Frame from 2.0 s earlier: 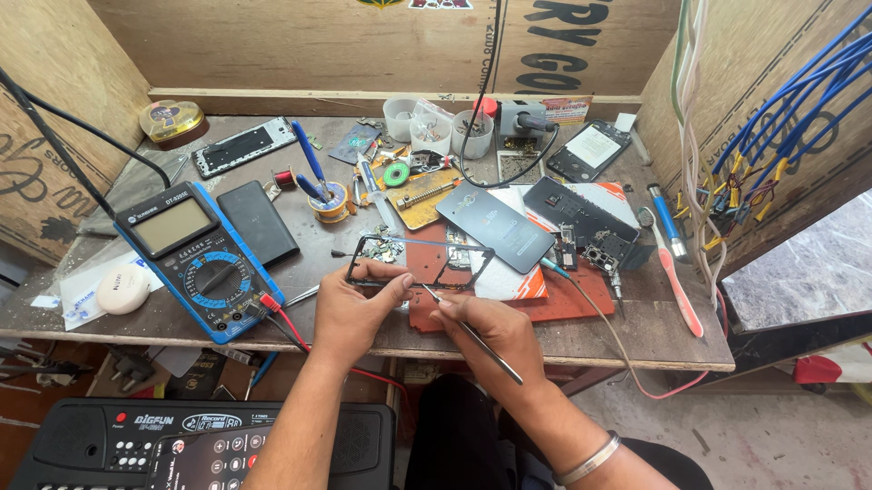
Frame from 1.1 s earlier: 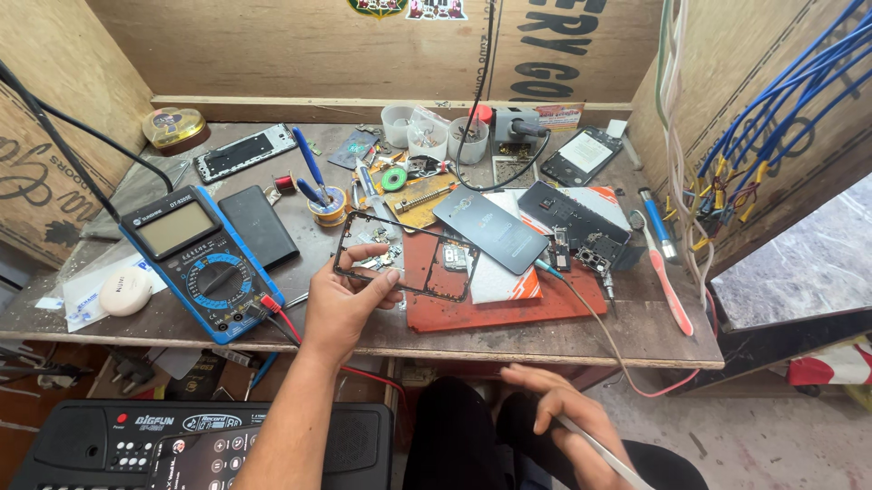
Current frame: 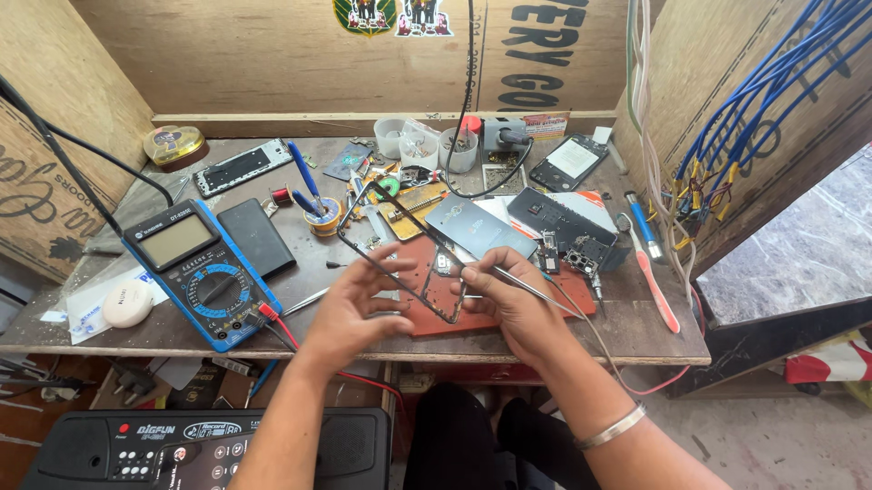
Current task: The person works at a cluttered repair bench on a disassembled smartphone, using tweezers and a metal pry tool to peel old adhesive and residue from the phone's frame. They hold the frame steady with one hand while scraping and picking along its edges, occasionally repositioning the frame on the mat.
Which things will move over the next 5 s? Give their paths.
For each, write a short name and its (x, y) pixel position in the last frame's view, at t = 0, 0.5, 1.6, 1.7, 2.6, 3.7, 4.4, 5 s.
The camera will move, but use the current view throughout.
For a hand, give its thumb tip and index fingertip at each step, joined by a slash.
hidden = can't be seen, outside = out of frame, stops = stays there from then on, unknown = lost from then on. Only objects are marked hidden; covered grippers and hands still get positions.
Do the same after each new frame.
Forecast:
black phone frame: (403, 253) (388, 265) (333, 260) (334, 258) (343, 253) (337, 254) stops
metal tweezers: (525, 287) (517, 319) (524, 317) (509, 312) (456, 294) (458, 292) (447, 302) (454, 310)
left hand: (412, 330)/(397, 246) (434, 330)/(406, 256) (411, 304)/(365, 243) (410, 304)/(366, 241) (414, 304)/(372, 237) (410, 302)/(368, 236) stops
right hand: (472, 272)/(480, 268) (471, 280)/(472, 281) (492, 322)/(485, 321) (488, 322)/(483, 332) (455, 307)/(466, 295) (468, 306)/(459, 293) (452, 311)/(445, 300) (469, 321)/(458, 309)

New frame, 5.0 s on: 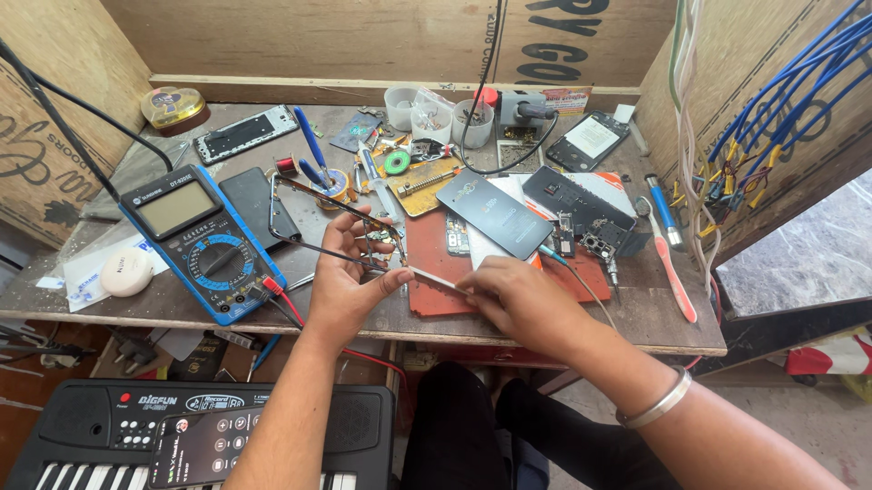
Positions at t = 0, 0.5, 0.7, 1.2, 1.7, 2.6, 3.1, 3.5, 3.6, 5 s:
metal tweezers: (459, 289) (455, 273) (453, 290) (460, 293) (451, 273) (457, 308) (464, 285) (467, 330) (476, 311) (449, 327)
right hand: (474, 301)/(463, 288) (459, 282)/(453, 270) (460, 301)/(453, 288) (465, 307)/(460, 294) (456, 280)/(451, 269) (463, 316)/(452, 305) (479, 305)/(473, 290) (481, 348)/(469, 325) (496, 335)/(483, 314) (470, 346)/(454, 325)

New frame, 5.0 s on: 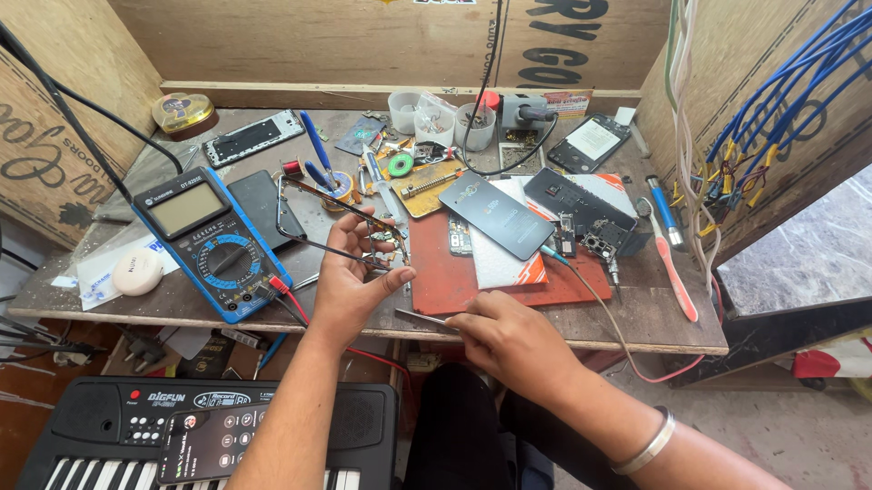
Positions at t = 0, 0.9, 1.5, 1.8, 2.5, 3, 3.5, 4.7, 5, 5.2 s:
black phone frame: (341, 225) (341, 225) (342, 225) (345, 227) (385, 240) (391, 240) (398, 227) (431, 273) stops
metal tweezers: (450, 325) (436, 325) (473, 365) (482, 350) (500, 361) (534, 369) (459, 300) (512, 260) stops
left hand: (413, 275)/(373, 208) (412, 275)/(373, 209) (414, 276)/(375, 210) (416, 277)/(376, 210) (440, 307)/(413, 230) (444, 317)/(421, 237) (436, 311)/(420, 233) (364, 240)/(369, 250) (381, 247)/(374, 238) (381, 250)/(374, 238)
right hand: (470, 345)/(455, 324) (453, 341)/(440, 325) (501, 355)/(483, 345) (517, 357)/(492, 346) (530, 361)/(514, 345) (543, 372)/(525, 362) (436, 336)/(451, 302) (489, 293)/(486, 287) (490, 292)/(488, 287) (489, 290)/(485, 277)

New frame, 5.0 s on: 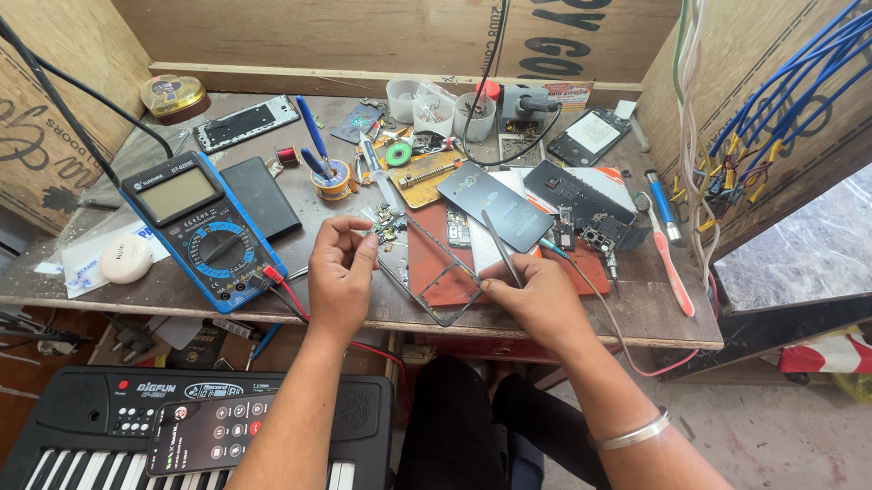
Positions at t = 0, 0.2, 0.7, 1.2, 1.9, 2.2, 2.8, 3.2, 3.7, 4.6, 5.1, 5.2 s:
black phone frame: (425, 269) (427, 266) (438, 217) (393, 238) (405, 246) (420, 255) (423, 265) stops
metal tweezers: (504, 253) (505, 251) (534, 238) (530, 257) (540, 303) (538, 300) (545, 299) (540, 298) (520, 277) (516, 273) (502, 246) (503, 243)
left hand: (376, 237)/(369, 229) (376, 240)/(369, 228) (409, 264)/(415, 259) (418, 280)/(404, 296) (424, 267)/(417, 295) (428, 276)/(420, 305) (450, 290)/(439, 270) (462, 318)/(462, 292) stops
right hand: (485, 284)/(483, 280) (485, 282)/(480, 269) (500, 265)/(496, 255) (510, 262)/(491, 253) (488, 282)/(489, 280) (488, 281)/(487, 279) (495, 281)/(493, 282) (492, 284)/(498, 287) (474, 271)/(477, 265) (472, 265)/(475, 263) (458, 246)/(463, 246) (455, 243)/(461, 241)

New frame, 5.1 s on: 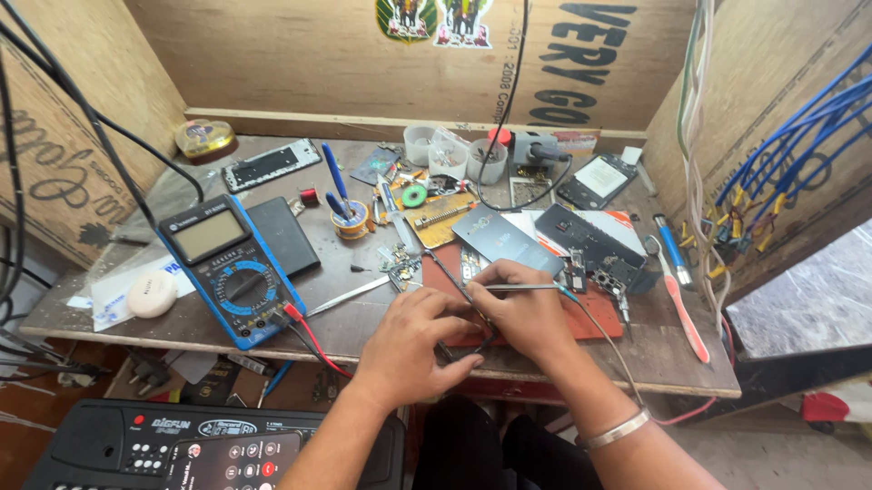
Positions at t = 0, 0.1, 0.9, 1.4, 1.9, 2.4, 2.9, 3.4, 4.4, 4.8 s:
black phone frame: (440, 304) (439, 303) (441, 304) (440, 304) (444, 304) (442, 306) (442, 325) (449, 315) (415, 320) (417, 321)
metal tweezers: (515, 287) (516, 285) (515, 284) (505, 271) (483, 257) (474, 246) (562, 313) (527, 320) (568, 391) (543, 356)
left hand: (475, 362)/(474, 336) (474, 361)/(474, 334) (475, 362)/(473, 337) (474, 366)/(474, 341) (475, 366)/(473, 341) (466, 369)/(472, 346) (441, 387)/(460, 356) (402, 370)/(419, 331) (406, 359)/(396, 281) (470, 347)/(469, 332)
right hand: (472, 286)/(476, 287) (470, 284)/(474, 282) (474, 285)/(479, 285) (469, 279)/(475, 281) (449, 260)/(458, 259) (445, 252)/(452, 249) (514, 284)/(500, 284) (484, 303)/(496, 297) (530, 356)/(507, 354) (501, 329)/(499, 321)

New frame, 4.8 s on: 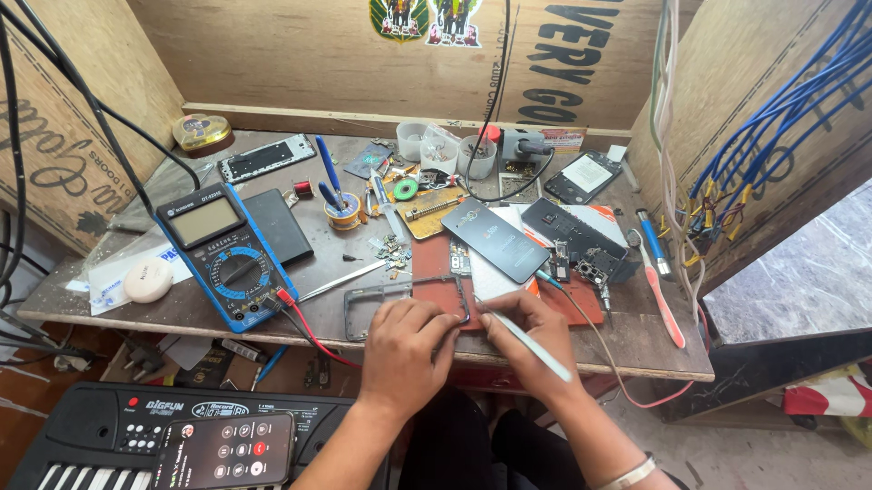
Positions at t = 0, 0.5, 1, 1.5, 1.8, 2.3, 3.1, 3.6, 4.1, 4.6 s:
metal tweezers: (527, 343) (528, 341) (523, 342) (515, 332) (515, 343) (548, 329) (530, 343) stops
right hand: (488, 316)/(486, 309) (487, 320)/(487, 322) (480, 319)/(486, 320) (478, 310)/(490, 314) (482, 323)/(493, 328) (500, 300)/(504, 300) (485, 324)/(490, 320) (488, 330)/(494, 326) stops

